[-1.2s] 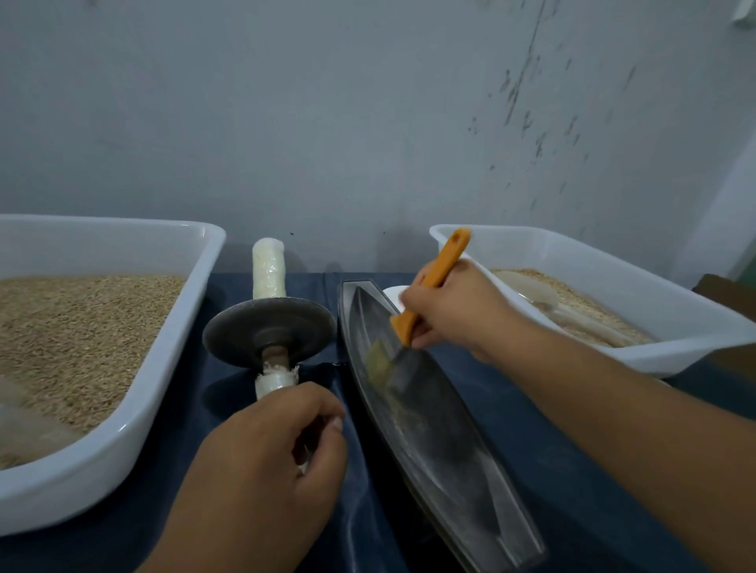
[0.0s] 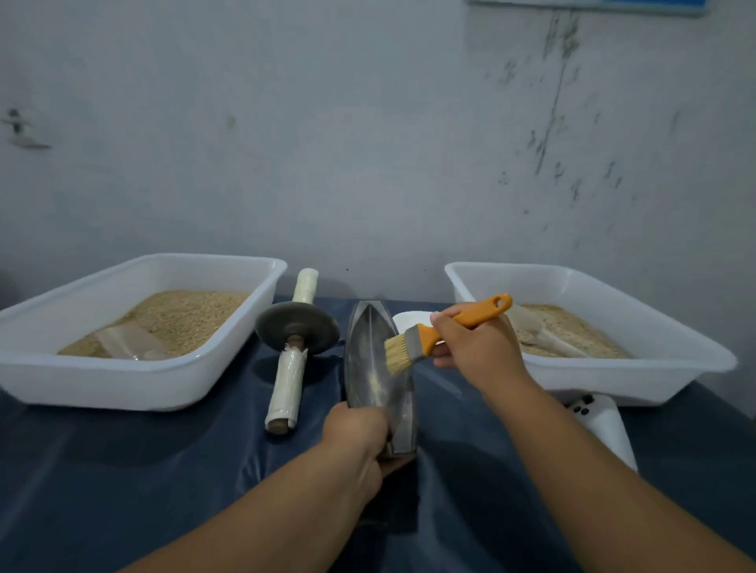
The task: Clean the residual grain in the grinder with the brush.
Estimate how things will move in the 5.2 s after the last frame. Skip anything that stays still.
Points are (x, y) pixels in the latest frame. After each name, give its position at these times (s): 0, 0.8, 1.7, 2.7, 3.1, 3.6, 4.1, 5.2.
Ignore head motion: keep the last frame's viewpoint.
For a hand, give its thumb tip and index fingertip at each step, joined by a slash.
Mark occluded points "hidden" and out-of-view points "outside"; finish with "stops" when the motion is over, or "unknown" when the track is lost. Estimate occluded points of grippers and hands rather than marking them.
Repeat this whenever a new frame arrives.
orange-handled brush: (439, 333) (629, 210) (609, 295) (623, 299) (600, 294) (615, 305) (576, 308) hidden
boat-shaped metal grinder trough: (379, 378) (539, 232) (582, 287) (575, 290) (578, 287) (578, 287) (560, 251) hidden
left hand: (385, 434)/(383, 405) (476, 265)/(518, 235) (522, 301)/(550, 284) (508, 302)/(536, 288) (508, 305)/(541, 287) (518, 304)/(542, 285) (481, 260)/(506, 247) unknown
right hand: (435, 311)/(432, 321) (621, 201)/(607, 199) (592, 295)/(577, 280) (611, 297)/(594, 294) (588, 292)/(577, 289) (631, 283)/(608, 289) (580, 271)/(579, 271) unknown

